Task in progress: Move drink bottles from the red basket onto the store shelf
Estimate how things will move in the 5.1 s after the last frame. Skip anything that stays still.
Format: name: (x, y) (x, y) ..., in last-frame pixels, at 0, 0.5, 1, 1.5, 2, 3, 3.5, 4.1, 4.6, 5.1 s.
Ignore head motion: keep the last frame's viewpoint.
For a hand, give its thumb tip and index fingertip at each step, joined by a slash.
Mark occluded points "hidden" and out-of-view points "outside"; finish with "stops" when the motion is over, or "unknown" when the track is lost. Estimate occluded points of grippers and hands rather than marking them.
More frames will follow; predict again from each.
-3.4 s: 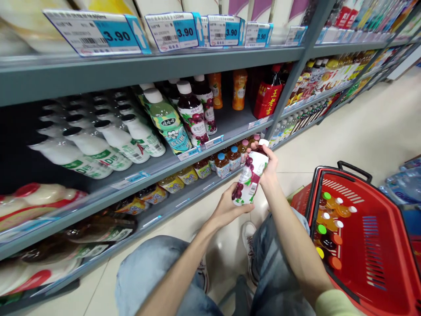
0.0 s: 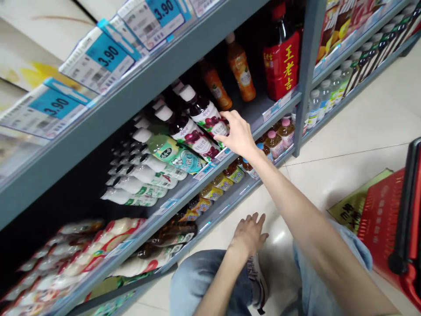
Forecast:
orange juice bottle with white cap: outside outside outside outside outside hidden hidden outside (240, 220) (260, 212)
left hand: (267, 235)/(264, 215) (274, 233)/(271, 220) (272, 233)/(269, 213) (273, 230)/(270, 207) (272, 228)/(266, 206) (278, 233)/(275, 222) (274, 242)/(275, 224) (273, 278)/(256, 196) (269, 250)/(270, 215) (274, 245)/(276, 227)
right hand: (213, 135)/(216, 115) (215, 135)/(216, 110) (274, 150)/(273, 129) outside outside unknown

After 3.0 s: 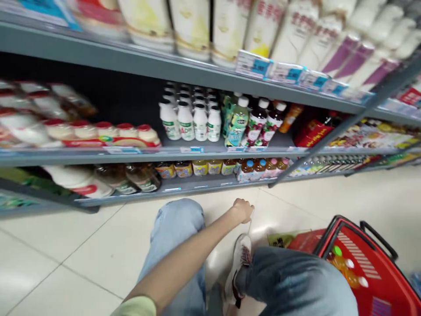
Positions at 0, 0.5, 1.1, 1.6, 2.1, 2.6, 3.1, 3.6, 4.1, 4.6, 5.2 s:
orange juice bottle with white cap: hidden hidden (305, 204) (282, 176) (302, 185) (297, 189) (298, 189) (302, 186) (306, 177) (299, 182) (301, 177)
left hand: (253, 219)/(252, 213) (249, 223)/(253, 214) (275, 220)/(278, 181) (275, 209)/(272, 198) (278, 208)/(271, 206) (270, 189)/(273, 199) (270, 192)/(274, 199) (274, 195)/(274, 204) (279, 210)/(273, 180) (270, 211)/(272, 184) (275, 209)/(270, 184)

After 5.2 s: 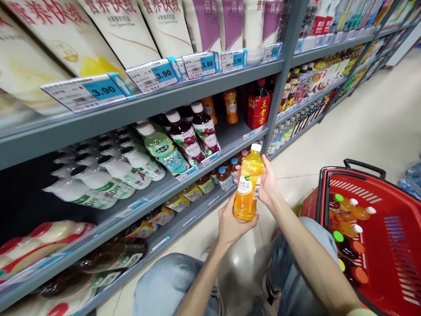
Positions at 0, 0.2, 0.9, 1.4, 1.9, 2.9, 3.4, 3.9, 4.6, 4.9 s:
orange juice bottle with white cap: (249, 183) (251, 185) (242, 189) (244, 199) (243, 200) (244, 199) (243, 195) (241, 196) stops
left hand: (257, 215)/(241, 190) (262, 219)/(254, 204) (243, 201)/(247, 195) (236, 205)/(257, 205) (239, 206)/(254, 207) (242, 204)/(255, 208) (251, 205)/(248, 201) (252, 210)/(242, 202) (248, 210)/(243, 204) (248, 212)/(243, 205)
right hand: (262, 155)/(244, 161) (258, 159)/(242, 162) (234, 172)/(238, 163) (248, 159)/(237, 166) (240, 163)/(233, 168) (240, 164)/(233, 171) (241, 165)/(243, 172) (244, 168)/(239, 174) (236, 173)/(236, 173) (236, 173)/(236, 174)

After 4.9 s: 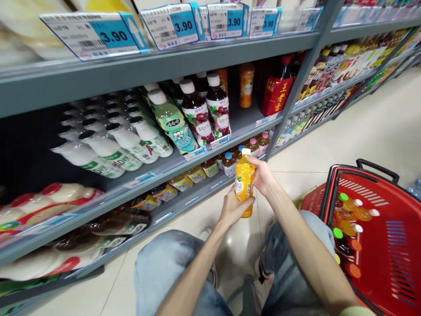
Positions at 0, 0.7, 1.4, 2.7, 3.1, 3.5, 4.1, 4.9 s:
orange juice bottle with white cap: (245, 183) (259, 185) (239, 180) (258, 109) (244, 103) (235, 107) (225, 108) (232, 108)
left hand: (252, 199)/(247, 191) (260, 190)/(264, 191) (241, 184)/(239, 185) (273, 111)/(274, 94) (258, 103)/(259, 88) (246, 93)/(242, 84) (230, 98)/(237, 85) (245, 103)/(247, 90)
right hand: (245, 158)/(245, 159) (261, 147)/(259, 157) (241, 189)/(240, 169) (259, 154)/(260, 148) (256, 158)/(254, 155) (253, 160)/(252, 158) (252, 161)/(250, 160) (247, 166)/(246, 163)

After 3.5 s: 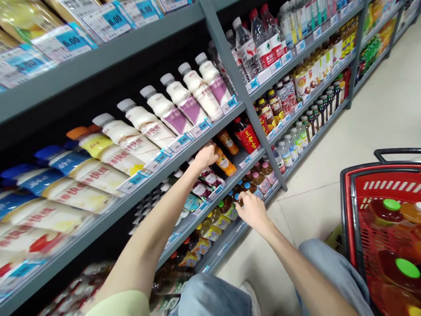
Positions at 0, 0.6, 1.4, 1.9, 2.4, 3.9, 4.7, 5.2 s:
orange juice bottle with white cap: (408, 239) (408, 239) (408, 239) (408, 239) (408, 239) (414, 248) (233, 228) (249, 231)
left hand: (219, 154)/(217, 149) (213, 161)/(216, 149) (220, 162)/(220, 151) (231, 266)/(230, 264) (231, 254)/(228, 257) (229, 254)/(233, 249) (251, 259)/(245, 235) (266, 264)/(260, 241)
right hand: (238, 203)/(239, 200) (238, 204)/(239, 203) (236, 210)/(238, 206) (238, 221)/(234, 221) (282, 258)/(272, 258) (415, 224)/outside (218, 208)/(227, 199) (234, 209)/(239, 209)

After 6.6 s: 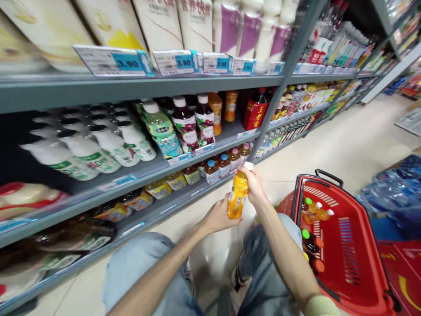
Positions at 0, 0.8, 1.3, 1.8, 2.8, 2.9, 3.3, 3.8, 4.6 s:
orange juice bottle with white cap: (239, 192) (229, 203) (228, 207) (237, 208) (241, 209) (241, 210) (238, 211) (227, 217) (222, 219)
left hand: (241, 218)/(237, 203) (236, 210)/(229, 212) (232, 206)/(230, 214) (241, 208)/(235, 215) (241, 207)/(240, 221) (243, 209)/(238, 223) (234, 204)/(249, 217) (219, 196)/(234, 208) (218, 206)/(230, 210)
right hand: (239, 167)/(241, 171) (221, 174)/(224, 177) (220, 176)/(221, 180) (229, 180)/(229, 183) (228, 184)/(229, 185) (227, 186)/(229, 187) (224, 188)/(227, 187) (218, 187)/(222, 191) (217, 193)/(217, 195)

